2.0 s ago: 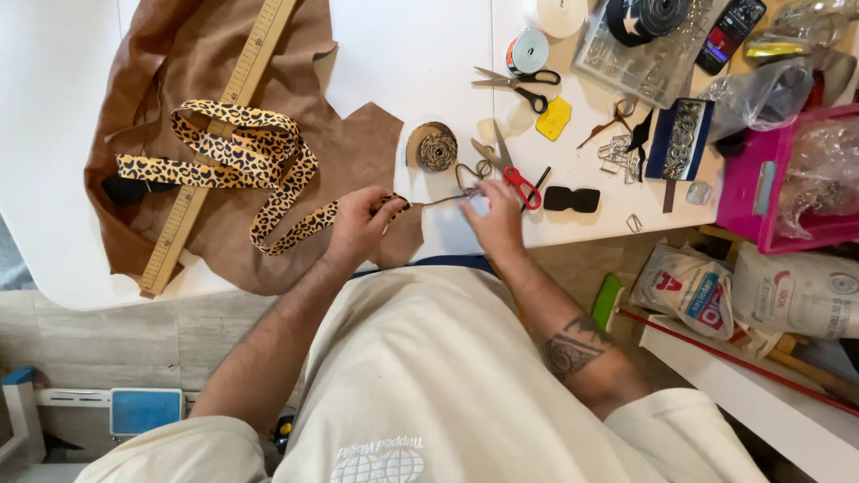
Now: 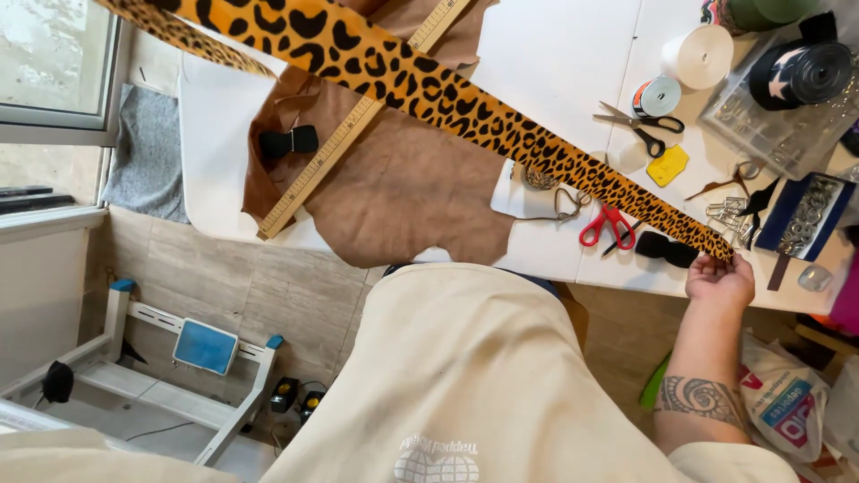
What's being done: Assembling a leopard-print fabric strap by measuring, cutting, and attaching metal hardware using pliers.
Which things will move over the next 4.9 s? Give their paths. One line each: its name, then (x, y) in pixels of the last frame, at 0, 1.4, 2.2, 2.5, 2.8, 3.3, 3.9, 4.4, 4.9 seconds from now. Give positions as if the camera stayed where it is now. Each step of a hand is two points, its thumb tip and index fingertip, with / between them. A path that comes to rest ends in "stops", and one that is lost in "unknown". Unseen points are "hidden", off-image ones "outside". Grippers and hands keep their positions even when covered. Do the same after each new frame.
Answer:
leopard-print fabric strap: (429, 91) (420, 131) (422, 139) (436, 187) (440, 181) (509, 197) (458, 230) (486, 194) (442, 187)
right hand: (738, 255)/(731, 250) (680, 212)/(680, 215) (442, 223)/(449, 206) (535, 215)/(543, 216) (619, 222)/(630, 228) (460, 208)/(446, 218) (468, 258)/(473, 242) (507, 253)/(517, 237) (615, 267)/(618, 257)

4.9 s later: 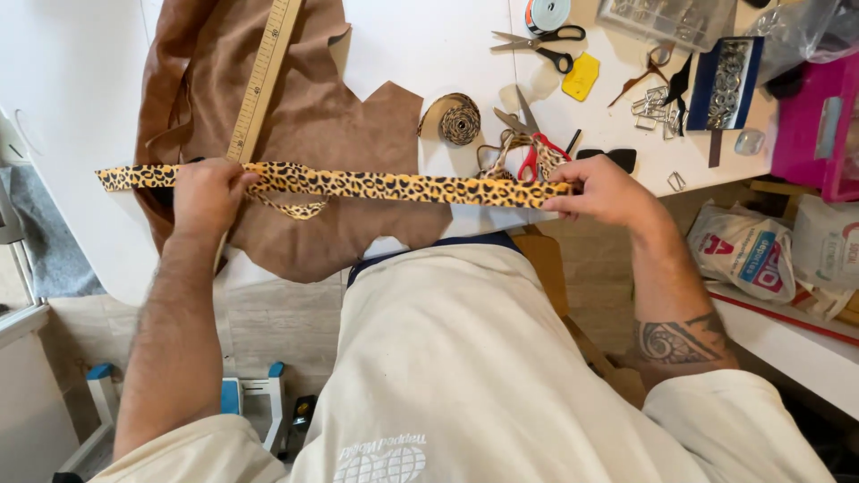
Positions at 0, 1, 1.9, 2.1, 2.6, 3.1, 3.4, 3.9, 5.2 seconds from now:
leopard-print fabric strap: (356, 185) (342, 189) (350, 167) (371, 144) (383, 127) (362, 139) (351, 150) (338, 165) (323, 165)
metal slider buckle: (644, 121) (644, 121) (644, 121) (644, 121) (636, 112) (575, 132) (529, 162) (496, 189) (460, 177)
left hand: (255, 179)/(243, 180) (304, 193)/(292, 188) (497, 223)/(484, 215) (492, 201)/(477, 195) (486, 197)/(468, 195) (484, 196)/(466, 196) (475, 199)/(461, 202) (455, 214)/(438, 214) (453, 178)/(450, 181)
right hand: (548, 208)/(549, 196) (586, 209)/(586, 194) (544, 180)/(549, 161) (623, 143)/(634, 128) (632, 127)/(634, 120) (585, 132)/(582, 127) (532, 156)/(529, 151) (499, 182)/(494, 178) (460, 185)/(463, 170)

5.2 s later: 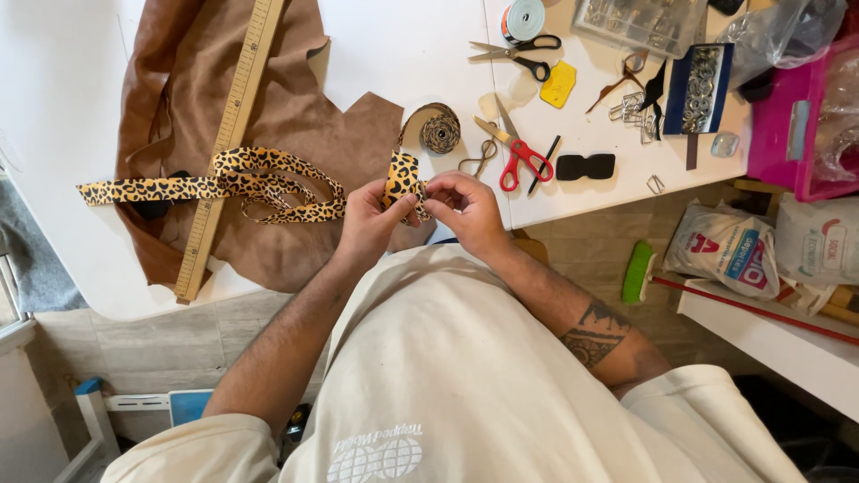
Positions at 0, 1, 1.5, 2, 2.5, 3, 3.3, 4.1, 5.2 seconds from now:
leopard-print fabric strap: (285, 188) (292, 186) (291, 184) (283, 182) (275, 181) (277, 178) (280, 180) (280, 183) (267, 184)
metal slider buckle: (424, 196) (451, 183) (452, 181) (439, 190) (425, 197) (438, 197) (436, 194) (436, 187) (436, 181)
left hand: (416, 197)/(413, 200) (419, 188)/(416, 205) (424, 191)/(424, 198) (409, 195)/(414, 197) (389, 202)/(393, 212) (391, 203)/(393, 215) (401, 204)/(400, 216) (432, 188)/(428, 198) (400, 183)/(409, 191)
right hand: (425, 203)/(427, 189) (444, 198)/(452, 169) (447, 192)/(455, 167) (437, 205)/(442, 180) (422, 214)/(426, 188) (436, 210)/(428, 180) (442, 193)/(428, 173) (423, 191)/(435, 178) (442, 173)/(443, 165)

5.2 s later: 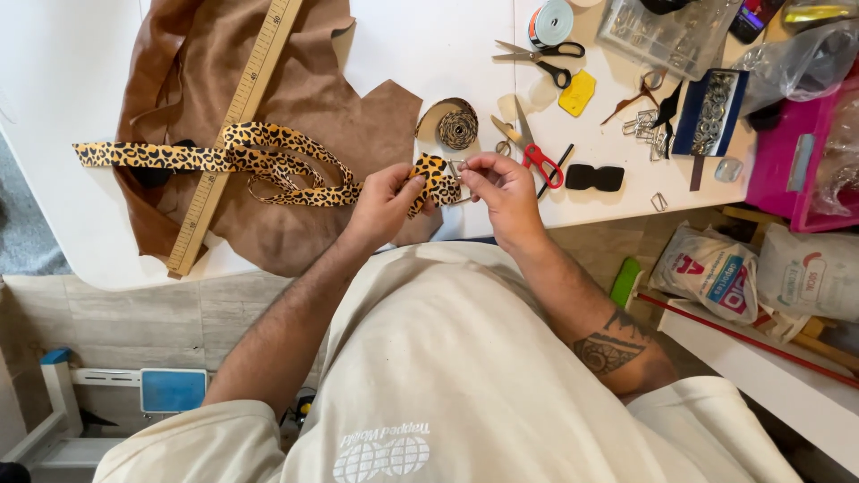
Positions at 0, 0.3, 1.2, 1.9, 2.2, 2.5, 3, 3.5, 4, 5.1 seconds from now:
metal slider buckle: (460, 181) (456, 178) (441, 184) (436, 181) (429, 188) (434, 195) (449, 184) (445, 182) (451, 193) (435, 187)
left hand: (422, 180)/(430, 188) (424, 185)/(427, 202) (420, 192)/(423, 207) (425, 191)/(420, 214) (423, 196)/(418, 220) (424, 200)/(423, 214) (444, 206)/(434, 162) (444, 206)/(434, 163) (446, 226)/(438, 166) (439, 197)/(433, 183)
right hand: (465, 173)/(467, 166) (461, 171)/(459, 164) (445, 183)/(441, 173) (452, 185)/(444, 169) (447, 185)/(437, 177) (438, 190)/(439, 179) (450, 179)/(451, 173) (445, 188)/(449, 176) (449, 198)/(452, 177) (439, 196)/(432, 178)

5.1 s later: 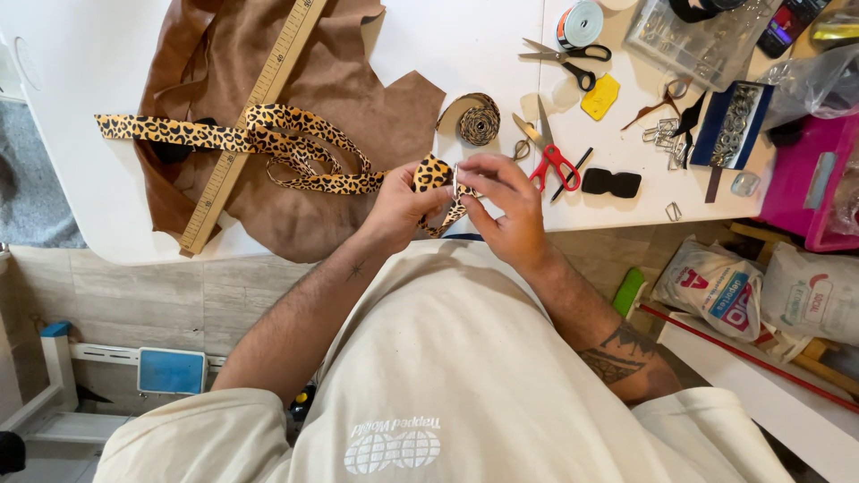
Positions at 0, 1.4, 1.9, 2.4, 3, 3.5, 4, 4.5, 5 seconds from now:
left hand: (455, 195)/(450, 180) (432, 180)/(431, 176) (447, 180)/(446, 177) (445, 185)/(446, 179) (433, 175)/(438, 180) (445, 189)/(444, 199) (445, 188)/(441, 202) (456, 192)/(452, 191) (445, 183)/(449, 182)
right hand: (458, 194)/(452, 175) (453, 196)/(457, 154) (455, 193)/(461, 148) (468, 179)/(467, 168) (482, 186)/(482, 165) (471, 187)/(476, 168) (471, 191)/(472, 174) (466, 187)/(463, 180) (471, 175)/(475, 158)

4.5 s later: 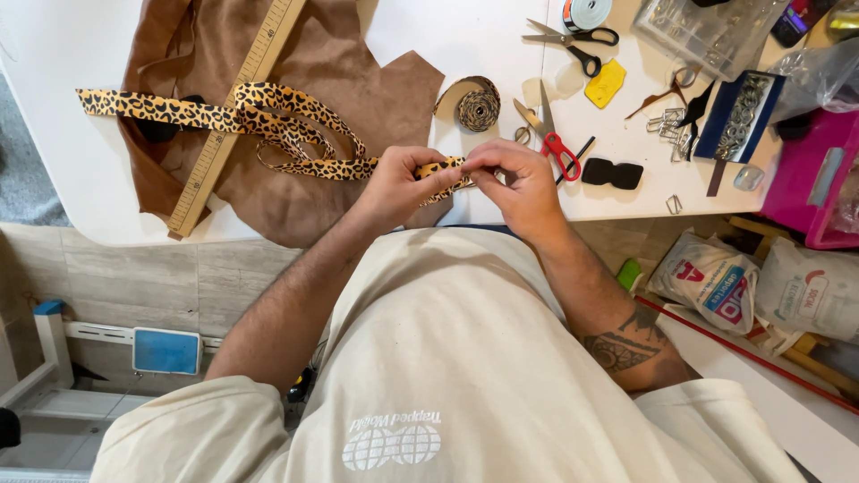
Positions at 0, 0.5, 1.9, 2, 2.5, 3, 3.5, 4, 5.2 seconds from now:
leopard-print fabric strap: (298, 133) (298, 136) (300, 132) (300, 131) (301, 133) (304, 133) (303, 134) (302, 139) (328, 153)
left hand: (456, 180)/(453, 178) (445, 170)/(449, 169) (453, 169)/(457, 161) (452, 171)/(455, 159) (470, 184)/(468, 143) (473, 184)/(471, 141) (478, 192)/(481, 155) (455, 178)/(461, 168) (429, 183)/(441, 136)
right hand: (467, 174)/(464, 167) (472, 162)/(477, 144) (471, 168)/(469, 162) (467, 174)/(470, 164) (462, 174)/(469, 166) (470, 174)/(473, 165) (466, 173)/(476, 158) (470, 174)/(468, 161) (584, 174)/(593, 159)

